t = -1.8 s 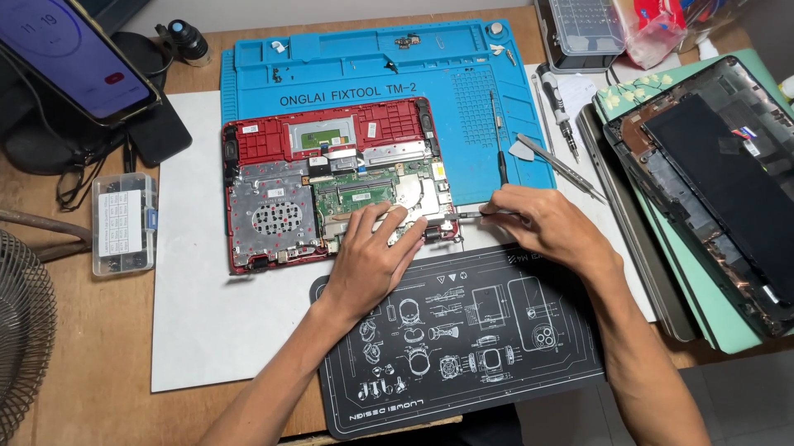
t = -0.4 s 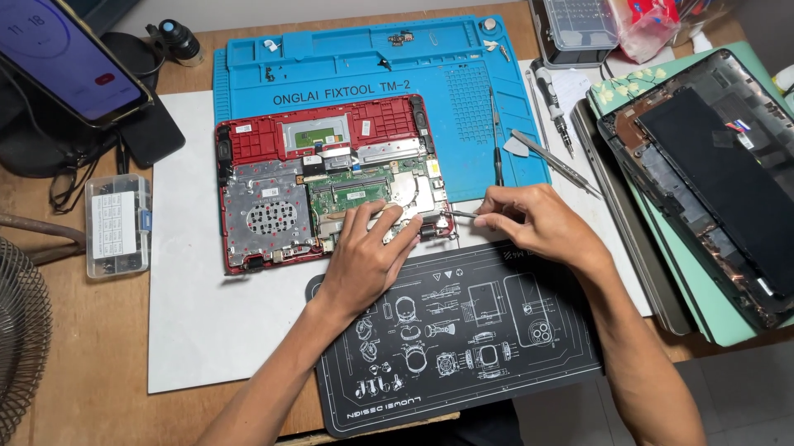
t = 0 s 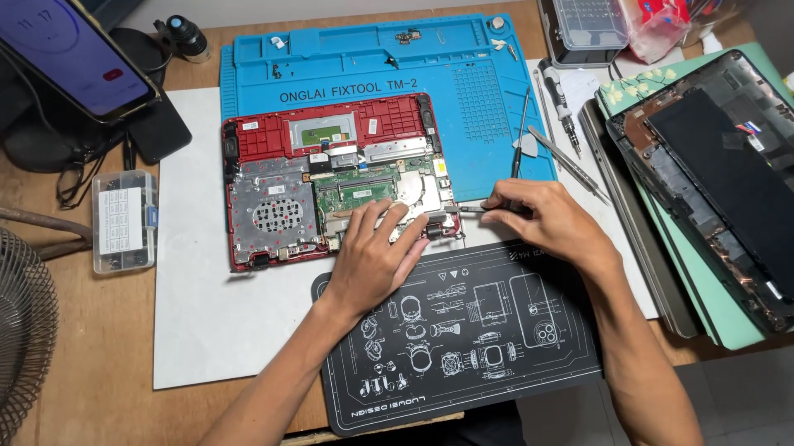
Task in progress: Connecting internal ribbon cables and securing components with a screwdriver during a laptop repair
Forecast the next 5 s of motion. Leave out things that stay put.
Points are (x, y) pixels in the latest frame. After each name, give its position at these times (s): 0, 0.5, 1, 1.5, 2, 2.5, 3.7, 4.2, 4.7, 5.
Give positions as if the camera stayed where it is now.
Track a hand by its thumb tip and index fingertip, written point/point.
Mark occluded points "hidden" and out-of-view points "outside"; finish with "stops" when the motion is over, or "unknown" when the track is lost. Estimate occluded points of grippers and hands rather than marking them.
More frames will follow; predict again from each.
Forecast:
black plastic pry stick: (496, 212) (492, 218) (493, 183) stops
left hand: (423, 241)/(423, 221) (425, 239)/(428, 205) (416, 237)/(419, 231) (416, 247)/(420, 246) (410, 236)/(410, 232) (419, 242)/(418, 231) stops
right hand: (484, 218)/(486, 216) (469, 225)/(469, 222) (490, 187)/(485, 168) (480, 186)/(476, 174) (456, 225)/(454, 207) (452, 244)/(459, 185) (440, 212)/(442, 201) (447, 214)/(443, 200) stops

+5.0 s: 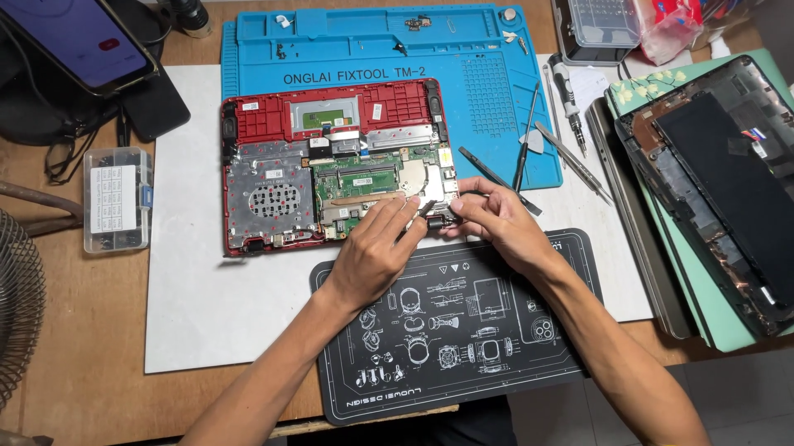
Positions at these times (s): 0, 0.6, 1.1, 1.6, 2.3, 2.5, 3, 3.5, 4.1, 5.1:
opened red laptop: (339, 167) (339, 167) (339, 167) (339, 167) (340, 170) (342, 173) (372, 159) (391, 121) (393, 123) (402, 119)
left hand: (423, 229)/(418, 225) (418, 227)/(424, 220) (413, 221)/(415, 221) (371, 225)/(358, 202) (215, 151)/(215, 155) (210, 158)/(217, 157) (233, 164)/(235, 151) (251, 193)/(247, 141) (258, 189)/(257, 189) (270, 196)/(273, 163)
right hand: (452, 204)/(444, 192) (458, 193)/(446, 190) (463, 192)/(449, 190) (461, 194)/(448, 187) (458, 195)/(448, 186) (462, 200)/(452, 181) (484, 194)/(477, 159) (512, 194)/(507, 160) (499, 200)/(493, 156) (488, 199)/(490, 159)

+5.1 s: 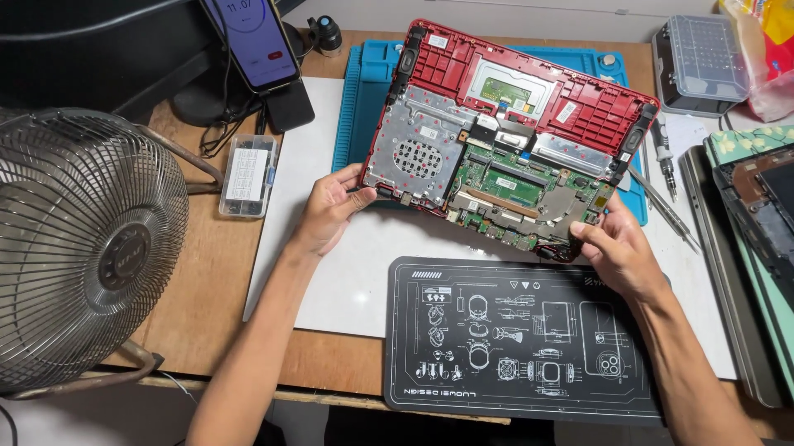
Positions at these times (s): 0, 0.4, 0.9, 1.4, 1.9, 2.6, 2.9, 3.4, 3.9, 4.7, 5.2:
opened red laptop: (502, 142) (500, 144) (492, 152) (495, 151) (491, 156) (481, 152) (473, 168) (476, 187) (472, 185) (488, 241) (500, 241)
left hand: (376, 192)/(381, 165) (376, 189)/(384, 176) (374, 180)/(378, 184) (376, 182)/(378, 189) (373, 174)/(382, 174) (373, 192)/(376, 173) (373, 183)/(375, 157) (373, 194)/(378, 162) (374, 195)/(374, 157) (393, 208)/(398, 165) (409, 200)/(412, 191)
right hand: (572, 226)/(577, 190) (568, 226)/(572, 178) (563, 229)/(567, 192) (564, 229)/(564, 187) (564, 230)/(564, 183) (566, 245)/(561, 196) (640, 213)/(564, 194) (673, 194)/(600, 227) (673, 204)/(572, 193) (632, 216)/(531, 228) (579, 225)/(559, 203)

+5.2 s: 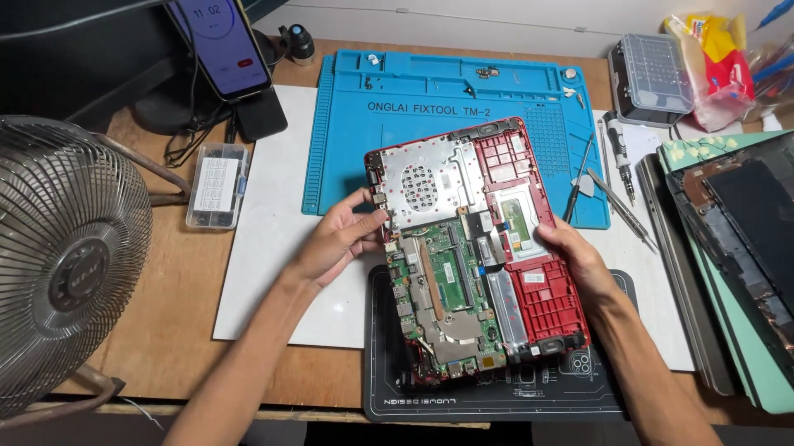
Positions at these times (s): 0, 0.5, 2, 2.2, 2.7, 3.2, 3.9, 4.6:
opened red laptop: (475, 248) (461, 249) (458, 273) stops
black plastic pry stick: (570, 202) (570, 202) (570, 202) (570, 202) (607, 193) (573, 208) stops
thin black-handled screwdriver: (578, 181) (578, 181) (578, 181) (578, 181) (578, 181) (578, 181) (609, 177) (614, 180)
left hand: (386, 210)/(388, 200) (380, 208)/(371, 186) (381, 205)/(373, 200) stops
right hand: (549, 231)/(530, 209) (522, 229)/(522, 227) (543, 222)/(549, 226) (571, 207)/(597, 194) (604, 206)/(598, 191) (610, 190)/(607, 199) (599, 187)/(619, 189) (590, 199)/(612, 203)

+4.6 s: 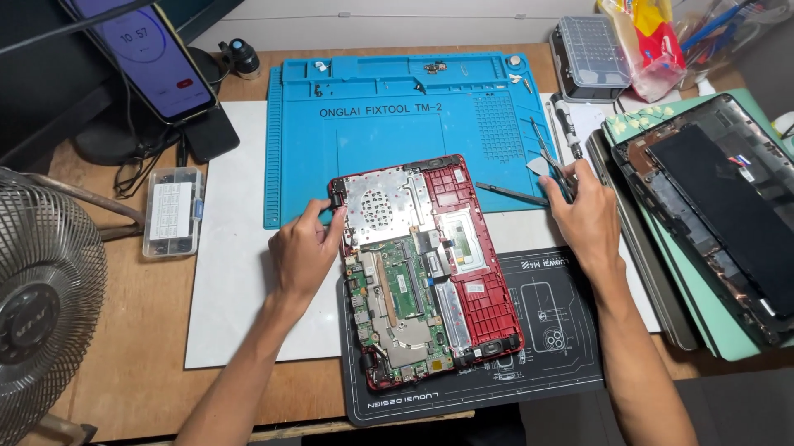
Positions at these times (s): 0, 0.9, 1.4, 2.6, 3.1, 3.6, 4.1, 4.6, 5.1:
opened red laptop: (424, 268) (423, 268) (424, 268) (421, 221) (351, 115) (298, 92) (292, 94) (297, 94) (309, 101)
thin black-handled screwdriver: (551, 161) (541, 153) (487, 175) (514, 114) outside outside outside outside outside
left hand: (342, 213)/(332, 208) (344, 213)/(333, 207) (340, 215)/(333, 207) (353, 187)/(331, 149) (261, 96)/(232, 51) (208, 84)/(176, 37) (206, 81)/(175, 39) (211, 81)/(179, 38) (227, 89)/(199, 47)
right hand: (544, 181)/(565, 182) (548, 169)/(542, 191) (471, 219)/(496, 226) (505, 134)/(509, 124) (433, 14)/outside outside outside outside outside

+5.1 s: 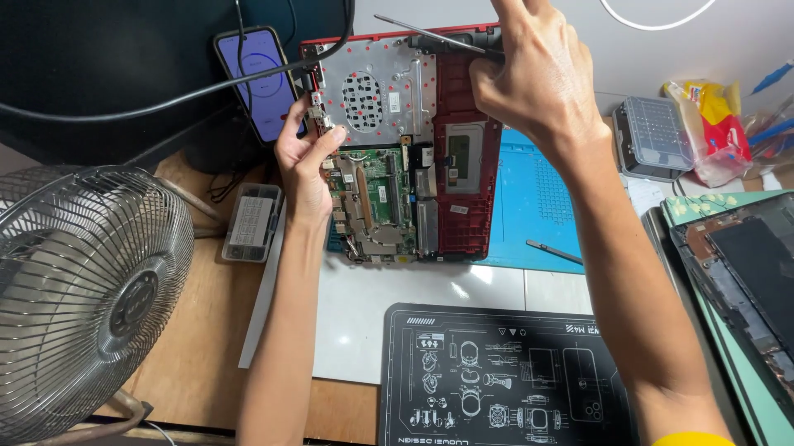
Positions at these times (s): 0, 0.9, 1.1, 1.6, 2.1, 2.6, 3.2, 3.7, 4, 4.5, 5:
thin black-handled screwdriver: (453, 42) (448, 54) (453, 56) (458, 68) (448, 73) (418, 61) (488, 28) (494, 35) stops
left hand: (341, 132)/(324, 95) (341, 135)/(323, 96) (344, 135)/(326, 99) (348, 139)/(331, 107) (344, 96)/(327, 60) (348, 92)/(330, 55) (349, 94)/(335, 64) (350, 94)/(333, 57) (350, 95)/(334, 63) (350, 94)/(335, 63) (350, 91)/(331, 48)
right hand: (497, 68)/outside (494, 76)/outside (497, 79)/outside (497, 90)/outside (467, 84)/(458, 11) (433, 65)/(428, 54) (439, 54)/outside (441, 50)/outside (440, 51)/outside (441, 49)/outside (443, 50)/outside

